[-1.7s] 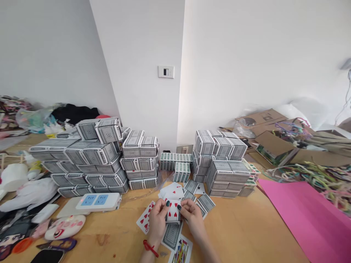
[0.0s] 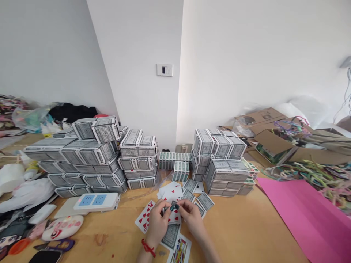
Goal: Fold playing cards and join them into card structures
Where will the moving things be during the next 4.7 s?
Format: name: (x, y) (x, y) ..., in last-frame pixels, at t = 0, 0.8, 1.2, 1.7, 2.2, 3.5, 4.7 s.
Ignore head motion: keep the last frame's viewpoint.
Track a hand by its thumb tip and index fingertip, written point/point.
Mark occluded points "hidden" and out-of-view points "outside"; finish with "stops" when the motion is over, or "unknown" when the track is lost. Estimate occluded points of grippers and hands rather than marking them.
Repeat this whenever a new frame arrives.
left hand: (171, 208)/(173, 213) (170, 210)/(171, 212) (170, 209)/(171, 212) (170, 208)/(172, 212) (170, 205)/(171, 206) stops
right hand: (178, 207)/(176, 207) (176, 207)/(172, 210) (176, 207)/(173, 211) (177, 207)/(173, 209) (177, 207)/(173, 204) (183, 202)/(184, 209) (183, 203)/(180, 203)

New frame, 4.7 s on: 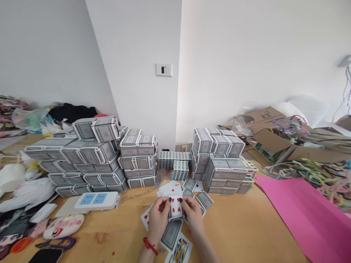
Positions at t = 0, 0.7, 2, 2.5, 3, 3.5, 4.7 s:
left hand: (171, 203)/(171, 203) (170, 202)/(170, 199) (170, 204)/(171, 202) (172, 207)/(174, 205) (171, 207)/(173, 207) (170, 207)/(172, 207) (174, 211)/(179, 209)

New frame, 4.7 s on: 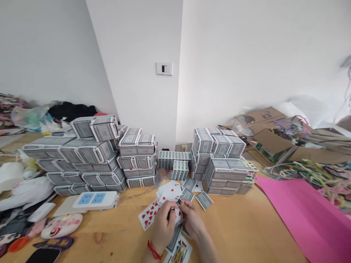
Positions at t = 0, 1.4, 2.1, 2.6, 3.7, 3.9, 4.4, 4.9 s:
left hand: (173, 212)/(178, 209) (175, 204)/(176, 205) (171, 202)/(173, 203) (175, 205)/(177, 207) (173, 206)/(174, 210) (172, 208)/(174, 211) (173, 205)/(174, 207) (174, 206)/(175, 205)

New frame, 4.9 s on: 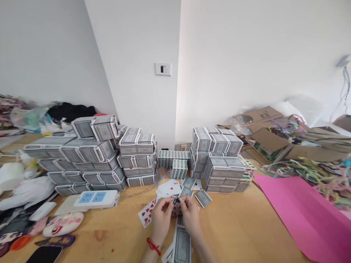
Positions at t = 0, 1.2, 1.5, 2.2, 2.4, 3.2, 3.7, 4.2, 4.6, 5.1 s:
left hand: (174, 203)/(174, 203) (171, 203)/(171, 198) (167, 203)/(169, 199) (172, 203)/(170, 201) (172, 204)/(171, 200) (172, 206)/(171, 203) (171, 202)/(171, 199) (172, 204)/(174, 204) (171, 203)/(173, 199) (167, 200)/(167, 198)
right hand: (180, 199)/(179, 205) (179, 201)/(177, 204) (180, 204)/(176, 202) (178, 203)/(176, 205) (180, 205)/(177, 206) (178, 205)/(177, 207) (178, 201)/(178, 204) (177, 204)/(179, 208) (178, 200)/(178, 201) (175, 204)/(175, 198)

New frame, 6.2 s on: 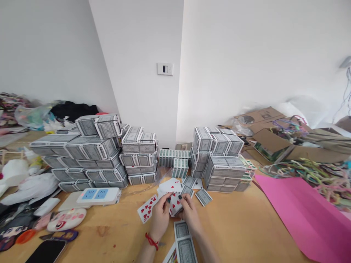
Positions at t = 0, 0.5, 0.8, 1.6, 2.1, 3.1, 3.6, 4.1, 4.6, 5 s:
folded red heart playing cards: (175, 204) (176, 206) (173, 204) (180, 194) (182, 196) (176, 198) (177, 199) (178, 198) (179, 196) (180, 196)
left hand: (169, 202)/(173, 194) (169, 201)/(172, 195) (164, 199)/(166, 194) (170, 201)/(169, 190) (176, 204)/(177, 194) (175, 209)/(174, 191) stops
right hand: (181, 198)/(181, 202) (180, 198)/(173, 203) (179, 199)/(173, 203) (190, 193)/(185, 190) (189, 195)/(188, 193) (179, 198)/(180, 191) (181, 199)/(182, 189) stops

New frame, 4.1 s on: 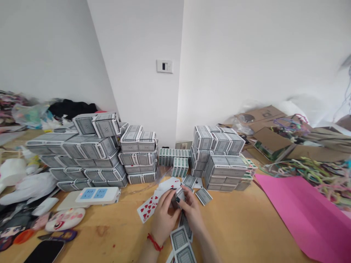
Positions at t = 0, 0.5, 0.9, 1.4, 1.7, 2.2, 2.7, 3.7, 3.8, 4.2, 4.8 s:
left hand: (176, 208)/(175, 191) (176, 209)/(174, 191) (175, 209)/(175, 191) (175, 209)/(173, 192) (176, 208)/(173, 193) (176, 208)/(174, 193) (176, 209)/(174, 193) (173, 202)/(174, 204) (173, 203)/(172, 204) (181, 210)/(179, 194) (179, 210)/(177, 193)
right hand: (180, 202)/(183, 188) (180, 202)/(183, 188) (181, 200)/(183, 186) (178, 201)/(180, 189) (178, 202)/(180, 188) (179, 201)/(180, 188) (179, 202)/(180, 188) (176, 208)/(180, 188) (178, 206)/(181, 187) (184, 199)/(183, 188) (183, 204)/(182, 188)

